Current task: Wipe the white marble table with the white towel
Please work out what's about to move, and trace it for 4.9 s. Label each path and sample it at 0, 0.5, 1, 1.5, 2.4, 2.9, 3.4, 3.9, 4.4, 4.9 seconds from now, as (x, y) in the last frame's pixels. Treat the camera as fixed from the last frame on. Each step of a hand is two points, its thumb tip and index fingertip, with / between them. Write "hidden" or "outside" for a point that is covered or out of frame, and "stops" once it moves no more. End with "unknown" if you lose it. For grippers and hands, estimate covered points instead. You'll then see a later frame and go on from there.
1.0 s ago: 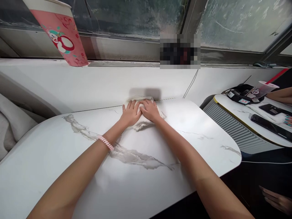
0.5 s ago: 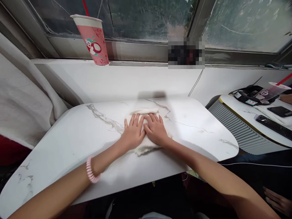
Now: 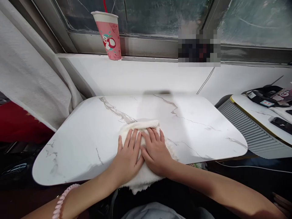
white towel: (141, 155) (132, 115) (131, 101) (124, 109) (92, 141) (105, 104) (97, 104) (81, 133) (87, 159) (110, 112)
left hand: (142, 151)/(142, 133) (132, 114)/(132, 105) (130, 98)/(132, 92) (123, 107)/(124, 99) (93, 138)/(97, 121) (102, 101)/(105, 95) (93, 103)/(97, 96) (74, 132)/(79, 118) (84, 157)/(85, 137) (110, 110)/(111, 102)
right hand: (142, 145)/(140, 133) (132, 110)/(132, 105) (132, 96)/(132, 94) (123, 104)/(124, 99) (89, 138)/(93, 125) (100, 99)/(102, 97) (91, 101)/(95, 97) (71, 132)/(77, 121) (80, 159)/(82, 142) (107, 109)/(108, 104)

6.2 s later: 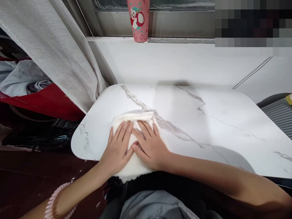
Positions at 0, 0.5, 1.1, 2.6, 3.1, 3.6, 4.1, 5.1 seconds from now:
white towel: (136, 145) (152, 117) (160, 92) (179, 121) (183, 94) (189, 101) (204, 139) (208, 107)
left hand: (134, 142)/(134, 122) (153, 114)/(153, 103) (160, 87)/(160, 81) (179, 114)/(178, 106) (183, 86)/(183, 84) (191, 96)/(190, 90) (208, 137)/(206, 122) (216, 105)/(209, 96)
right hand: (133, 144)/(131, 128) (151, 115)/(150, 106) (158, 87)/(158, 84) (181, 112)/(179, 105) (186, 85)/(181, 84) (194, 94)/(190, 90) (212, 133)/(205, 121) (212, 98)/(205, 95)

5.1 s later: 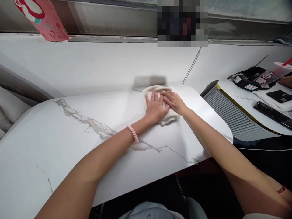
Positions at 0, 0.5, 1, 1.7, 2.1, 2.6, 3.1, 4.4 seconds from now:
white towel: (163, 106) (163, 93) (167, 98) (198, 141) (195, 130) (179, 99) (179, 92) (210, 128)
left hand: (168, 103)/(162, 95) (167, 90)/(164, 85) (173, 97)/(168, 89) (205, 144)/(195, 124) (201, 129)/(192, 113) (185, 98)/(179, 89) (185, 89)/(180, 82) (221, 128)/(211, 113)
right hand: (163, 98)/(159, 95) (165, 86)/(161, 84) (169, 93)/(166, 88) (200, 136)/(192, 121) (195, 123)/(188, 111) (181, 94)/(176, 89) (182, 86)/(177, 82) (214, 122)/(208, 112)

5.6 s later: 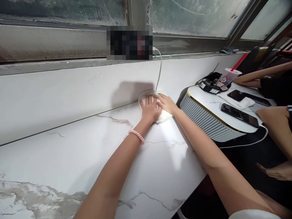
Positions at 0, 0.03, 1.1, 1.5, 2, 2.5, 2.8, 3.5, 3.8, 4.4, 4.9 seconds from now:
white towel: (156, 107) (156, 107) (178, 178) (162, 188) (139, 136) (132, 117) (131, 116) (136, 187) outside (101, 153) (95, 129)
left hand: (159, 104)/(156, 97) (160, 105)/(156, 97) (184, 181)/(172, 154) (168, 184)/(159, 157) (142, 129)/(141, 120) (132, 110)/(133, 105) (132, 109)/(133, 104) (137, 177)/(136, 156) outside/(129, 182) (95, 149)/(101, 134) (89, 123)/(95, 116)
right hand: (158, 102)/(154, 96) (158, 103)/(154, 97) (176, 171)/(166, 152) (159, 180)/(152, 157) (140, 126)/(136, 119) (132, 107)/(129, 104) (132, 107)/(129, 103) (135, 173)/(130, 153) (123, 215)/(118, 182) (97, 145)/(95, 137) (93, 119)/(92, 115)

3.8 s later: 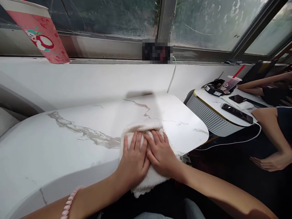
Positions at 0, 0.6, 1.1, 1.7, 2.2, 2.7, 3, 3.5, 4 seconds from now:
white towel: (145, 158) (128, 121) (122, 107) (120, 112) (117, 149) (106, 165) (98, 144) (95, 115) (96, 111)
left hand: (148, 154)/(148, 137) (126, 116)/(128, 110) (120, 102)/(123, 99) (119, 109)/(121, 103) (116, 146)/(118, 133) (104, 161)/(108, 144) (98, 138)/(103, 128) (91, 108)/(98, 105) (91, 105)/(97, 102)
right hand: (146, 149)/(142, 134) (127, 114)/(124, 110) (123, 100)/(121, 98) (120, 107)/(118, 103) (117, 142)/(116, 131) (104, 156)/(106, 141) (98, 136)/(100, 127) (92, 107)/(94, 104) (93, 104)/(95, 101)

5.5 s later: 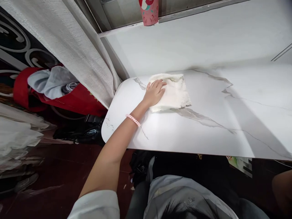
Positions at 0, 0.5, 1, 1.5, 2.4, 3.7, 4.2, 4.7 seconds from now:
white towel: (168, 93) (165, 95) (165, 95) (162, 92) (156, 102) (131, 90) (131, 84) (127, 93)
left hand: (161, 90)/(164, 85) (161, 89)/(163, 86) (161, 90)/(164, 87) (159, 87)/(162, 80) (153, 99)/(156, 90) (129, 86)/(133, 82) (129, 80)/(133, 76) (124, 90)/(127, 84)

